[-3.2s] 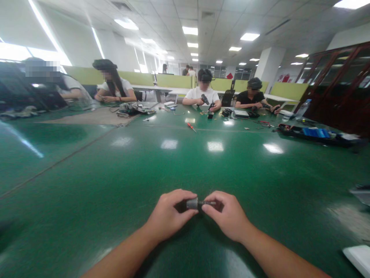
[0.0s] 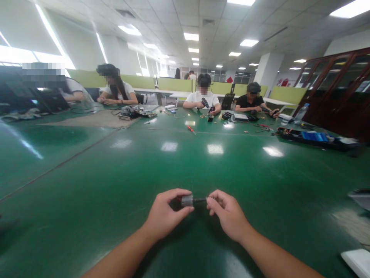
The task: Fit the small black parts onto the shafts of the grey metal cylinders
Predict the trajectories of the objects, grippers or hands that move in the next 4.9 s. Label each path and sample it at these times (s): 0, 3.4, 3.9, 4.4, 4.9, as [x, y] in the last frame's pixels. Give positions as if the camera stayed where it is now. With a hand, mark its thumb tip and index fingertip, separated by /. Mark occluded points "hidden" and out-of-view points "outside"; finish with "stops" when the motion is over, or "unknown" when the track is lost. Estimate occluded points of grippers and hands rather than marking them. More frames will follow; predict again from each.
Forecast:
grey metal cylinder with black shaft: hidden outside [59, 245] [112, 204] [189, 207]
right hand: [207, 198]/[208, 206] [200, 235]/[192, 231] [200, 236]/[192, 232] [200, 231]/[194, 227] [202, 222]/[199, 199]

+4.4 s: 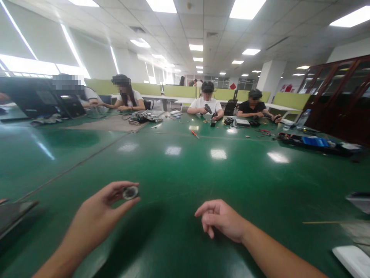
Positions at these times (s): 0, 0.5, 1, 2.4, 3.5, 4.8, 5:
grey metal cylinder with black shaft: [131, 192] [192, 200] [195, 206] stops
left hand: [150, 195]/[145, 184] [191, 207]/[195, 193] [195, 212]/[197, 204] stops
right hand: [202, 218]/[197, 217] [204, 214]/[201, 194] [204, 213]/[200, 207] [202, 213]/[202, 212] stops

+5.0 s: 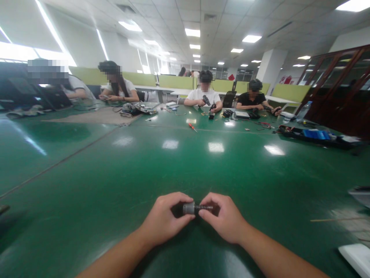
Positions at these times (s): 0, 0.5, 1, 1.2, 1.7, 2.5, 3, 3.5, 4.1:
grey metal cylinder with black shaft: [191, 208] [191, 209] [191, 207] [190, 207] [190, 205] [188, 205] [187, 204] stops
left hand: [192, 215]/[193, 204] [191, 214]/[193, 204] [191, 213]/[192, 204] [190, 213]/[192, 203] [188, 211]/[190, 201] [187, 211]/[189, 200] [188, 209]/[188, 198] stops

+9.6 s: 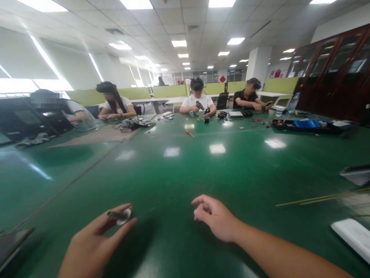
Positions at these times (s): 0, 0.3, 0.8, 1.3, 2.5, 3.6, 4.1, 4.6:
grey metal cylinder with black shaft: hidden [188, 189] [195, 201] stops
right hand: [195, 213]/[192, 206] [207, 205]/[202, 191] [205, 211]/[201, 196] [204, 207]/[200, 200] [203, 206]/[201, 205] stops

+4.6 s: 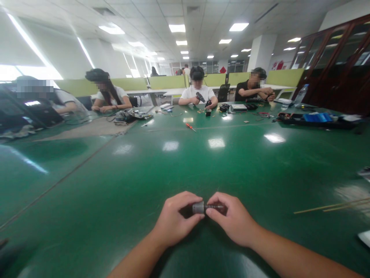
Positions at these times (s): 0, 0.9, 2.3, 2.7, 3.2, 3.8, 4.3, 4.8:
left hand: [203, 214]/[204, 203] [202, 213]/[204, 202] [200, 210]/[200, 200] [201, 211]/[200, 200] [200, 210]/[199, 199] stops
right hand: [209, 211]/[208, 211] [210, 211]/[209, 211] [211, 208]/[210, 208] [210, 207]/[210, 208] [211, 206]/[210, 208] [211, 204]/[211, 206] stops

